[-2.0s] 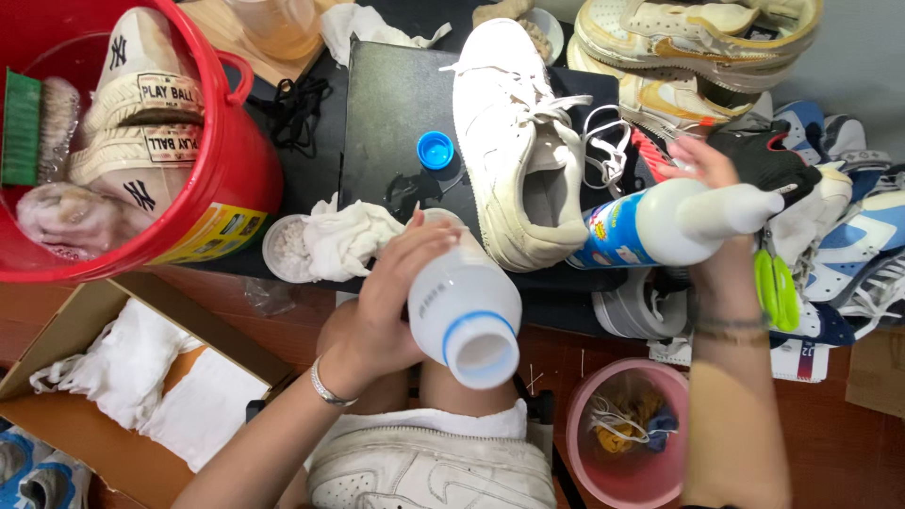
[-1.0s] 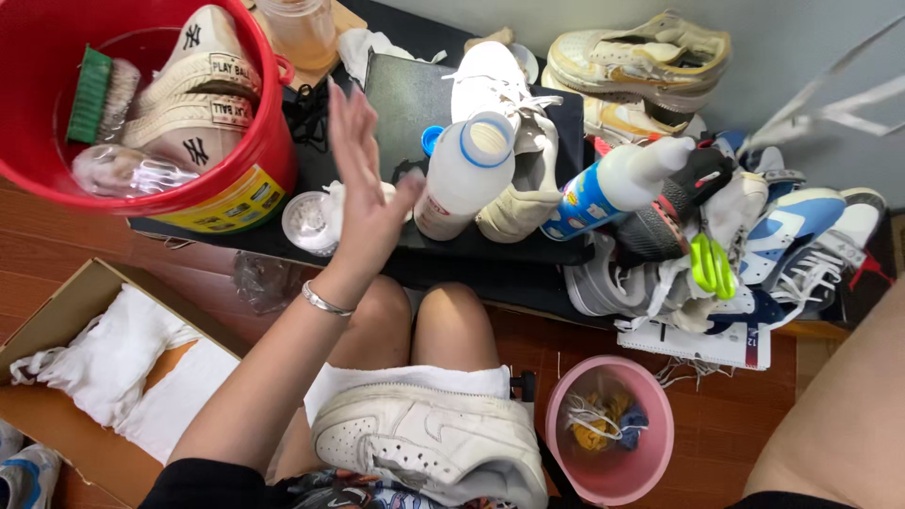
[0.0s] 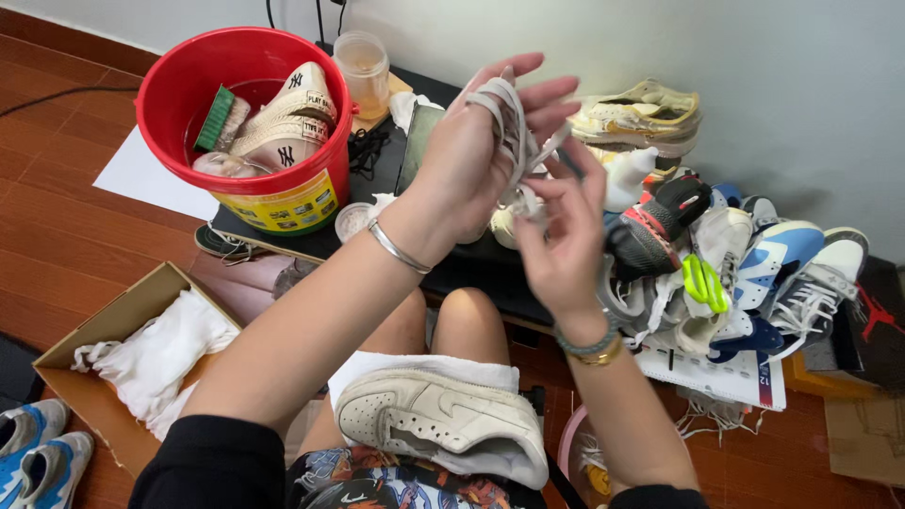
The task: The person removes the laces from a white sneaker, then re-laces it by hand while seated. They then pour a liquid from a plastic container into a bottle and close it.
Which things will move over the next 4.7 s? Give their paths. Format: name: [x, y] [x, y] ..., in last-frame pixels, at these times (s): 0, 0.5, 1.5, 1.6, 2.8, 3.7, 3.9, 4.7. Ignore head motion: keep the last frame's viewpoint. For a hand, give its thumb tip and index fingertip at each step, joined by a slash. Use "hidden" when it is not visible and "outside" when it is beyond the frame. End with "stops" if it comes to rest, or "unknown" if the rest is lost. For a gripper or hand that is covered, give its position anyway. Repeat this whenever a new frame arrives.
translucent plastic bottle with blue neck ring: [477, 150] [477, 150] [477, 150] [477, 150] [477, 150] [477, 150] [477, 150] [485, 176]
loose white shoelace: [512, 139] [525, 107] [486, 69] [488, 68] [509, 83] [499, 85] [504, 68] [477, 85]
left hand: [512, 90]/[544, 65] [505, 122]/[518, 84] [484, 95]/[484, 70] [489, 90]/[492, 65] [499, 138]/[521, 95] [493, 148]/[480, 127] [504, 127]/[500, 114] [497, 214]/[461, 114]
right hand: [510, 215]/[525, 197] [554, 135]/[586, 119] [504, 125]/[513, 116] [508, 134]/[513, 127] [531, 127]/[539, 99] [548, 132]/[545, 113] [550, 113]/[527, 106] [547, 127]/[543, 128]

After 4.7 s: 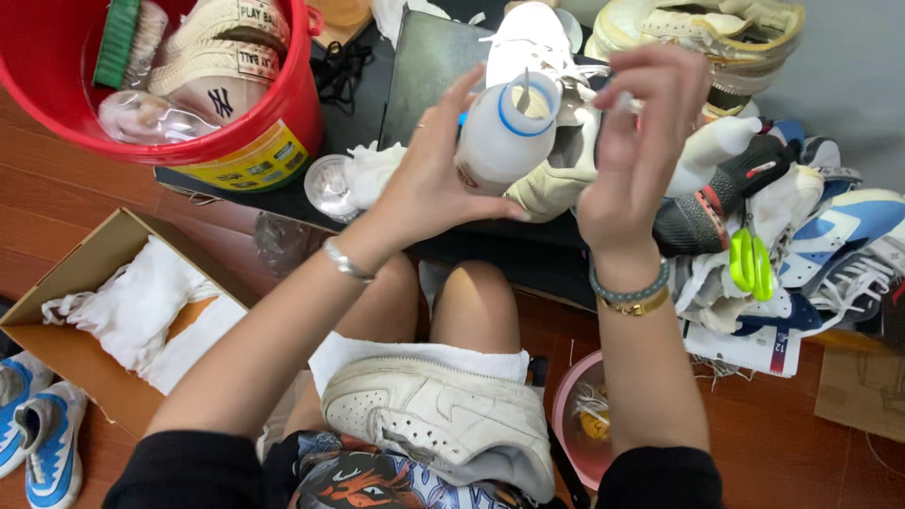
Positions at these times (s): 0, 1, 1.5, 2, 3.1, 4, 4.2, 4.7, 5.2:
translucent plastic bottle with blue neck ring: [503, 139] [434, 31] [430, 61] [430, 61] [430, 61] [430, 61] [430, 61] hidden hidden
white sneaker without laces: [438, 421] [438, 421] [438, 421] [438, 421] [451, 430] [542, 195] [572, 134] [575, 196] [575, 196]
white sneaker with laces: [554, 134] [542, 122] [541, 118] [553, 167] [659, 341] [683, 376] [630, 376] [471, 453] [450, 444]
dirty off-white shoelace: [559, 68] [559, 68] [559, 68] [576, 117] [678, 298] [718, 336] [656, 348] [445, 467] [418, 475]
left hand: [521, 210]/[479, 69] [486, 36]/outside [474, 127]/[450, 93] [444, 295]/[444, 270] [442, 461]/[459, 434] [568, 109]/[561, 98] [596, 118]/[566, 111] [426, 344]/[437, 323] [349, 433]/[339, 423]
right hand: [612, 112]/[600, 103] [518, 217]/[534, 185] [515, 230]/[561, 181] [561, 260]/[603, 236] [674, 478]/[760, 475] outside outside [586, 507]/[598, 491] [557, 472]/[572, 469]

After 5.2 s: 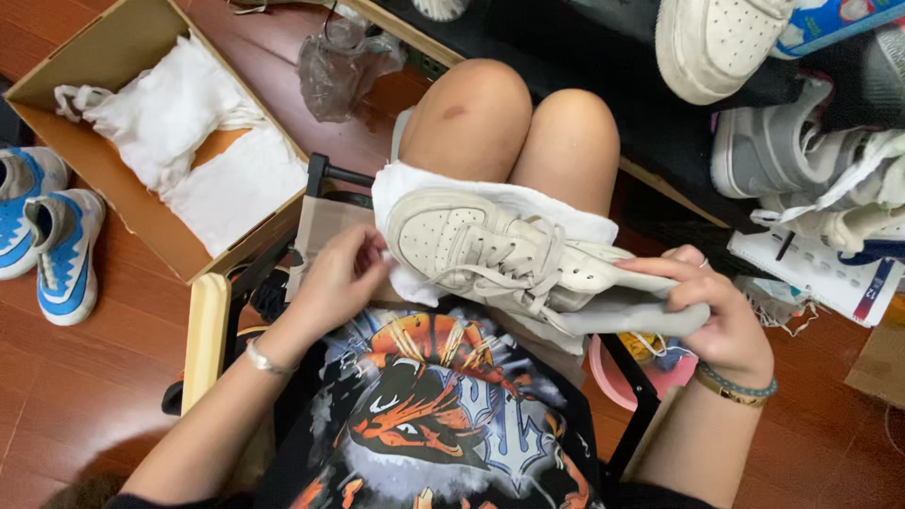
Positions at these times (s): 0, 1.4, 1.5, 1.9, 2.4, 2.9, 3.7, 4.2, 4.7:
white sneaker with laces: [530, 266] [525, 242] [526, 240] [541, 238] [534, 228] [534, 232] [531, 235] stops
dirty off-white shoelace: [509, 266] [513, 249] [509, 253] [523, 252] [533, 240] [530, 247] [512, 250] [521, 269] [533, 271]
left hand: [389, 263]/[378, 251] [448, 298]/[440, 291] [414, 296]/[402, 293] [469, 251]/[467, 207] [494, 276]/[500, 260] [489, 289]/[530, 238] [495, 270]/[500, 248] [485, 274]/[494, 255] [484, 277]/[519, 237]
right hand: [646, 325]/[671, 319] [515, 289]/[535, 242] [522, 288]/[539, 244] [536, 285]/[541, 275] [560, 298]/[577, 274] [538, 283]/[539, 269] [521, 317]/[550, 289] [523, 314]/[535, 308] [542, 310]/[553, 300]

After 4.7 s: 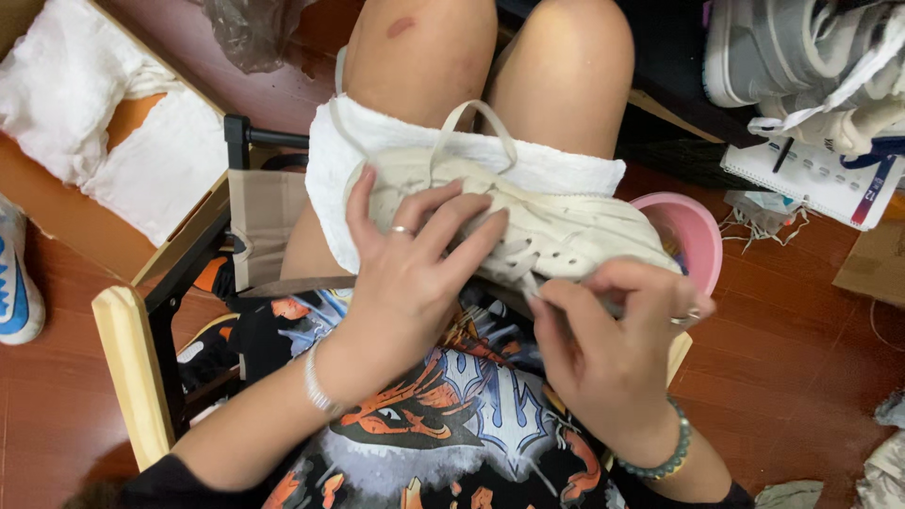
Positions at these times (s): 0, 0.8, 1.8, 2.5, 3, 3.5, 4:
white sneaker with laces: [516, 229] [497, 239] [497, 215] [501, 220] [498, 219] [496, 224] [487, 222]
dirty off-white shoelace: [520, 271] [529, 318] [497, 265] [442, 258] [482, 286] [460, 287] [529, 292]
left hand: [462, 267]/[500, 215] [490, 281]/[527, 235] [483, 289]/[490, 258] [410, 289]/[428, 297] [468, 323]/[475, 275] [472, 300]/[467, 281] [441, 306]/[451, 280]
right hand: [537, 301]/[550, 290] [544, 379]/[559, 350] [529, 339]/[545, 256] [479, 277]/[500, 247] [485, 375]/[506, 376] [477, 297]/[500, 261] [591, 325]/[613, 315]

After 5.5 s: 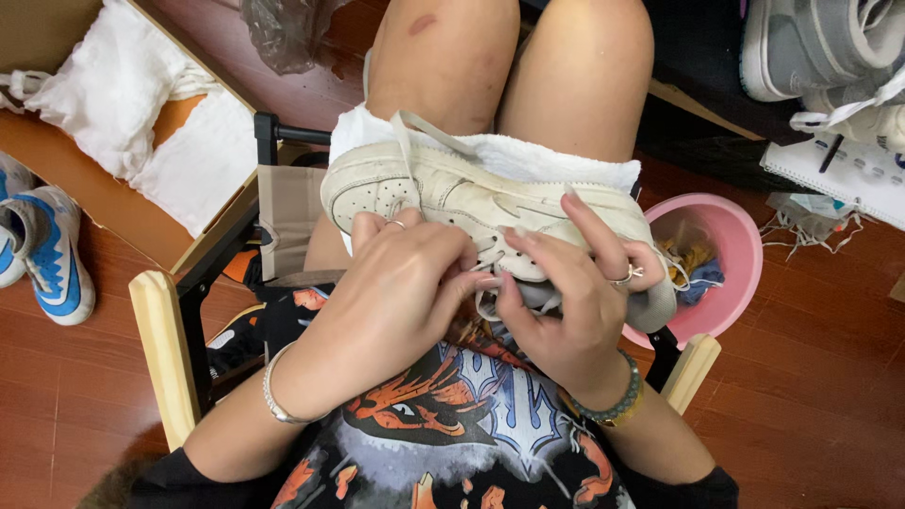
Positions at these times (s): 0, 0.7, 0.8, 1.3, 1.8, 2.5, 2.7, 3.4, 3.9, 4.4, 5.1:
dirty off-white shoelace: [481, 269] [470, 270] [483, 278] [488, 283] [500, 200] [435, 220] [457, 251] [482, 275] [489, 263] [482, 262] [453, 250]
left hand: [486, 286]/[462, 273] [479, 288]/[470, 275] [467, 297]/[466, 293] [498, 276]/[463, 288] [484, 258]/[519, 217] [410, 196]/[382, 162] [455, 295]/[427, 283] [458, 297]/[468, 280] [471, 314]/[477, 280] [473, 305]/[471, 293] [457, 323]/[451, 305]
right hand: [503, 268]/[528, 237] [497, 276]/[527, 248] [503, 286]/[529, 253] [525, 286]/[530, 256] [528, 271]/[537, 242] [519, 276]/[529, 251] [480, 318]/[510, 287] [506, 282]/[526, 251] [514, 255]/[523, 235] [510, 249]/[532, 221] [500, 229]/[533, 207]

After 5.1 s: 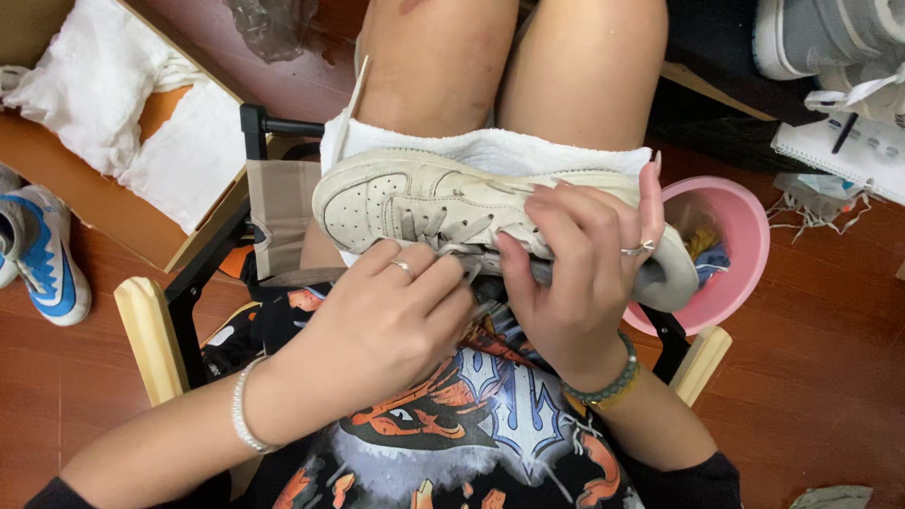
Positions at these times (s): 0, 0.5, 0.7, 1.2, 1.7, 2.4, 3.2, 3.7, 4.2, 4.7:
white sneaker with laces: [498, 223] [495, 216] [498, 223] [494, 229] [498, 233] [498, 226] [496, 227] [502, 220] [511, 219] [512, 207]
dirty off-white shoelace: [452, 247] [442, 254] [452, 255] [455, 263] [467, 270] [456, 280] [462, 259] [489, 266] [477, 237] [472, 204]
left hand: [458, 324]/[451, 305] [432, 360]/[402, 340] [476, 324]/[452, 310] [460, 363]/[416, 329] [458, 345]/[449, 335] [409, 396]/[410, 371] [459, 268]/[457, 225] [465, 250]/[463, 224] [486, 239]/[489, 196] [496, 219]/[484, 183]
right hand: [501, 226]/[536, 203] [510, 226]/[543, 204] [513, 228]/[540, 207] [514, 231]/[531, 210] [517, 234]/[534, 212] [517, 226]/[539, 203] [505, 272]/[496, 241] [504, 277]/[495, 250] [500, 271]/[494, 244] [508, 261]/[489, 234]

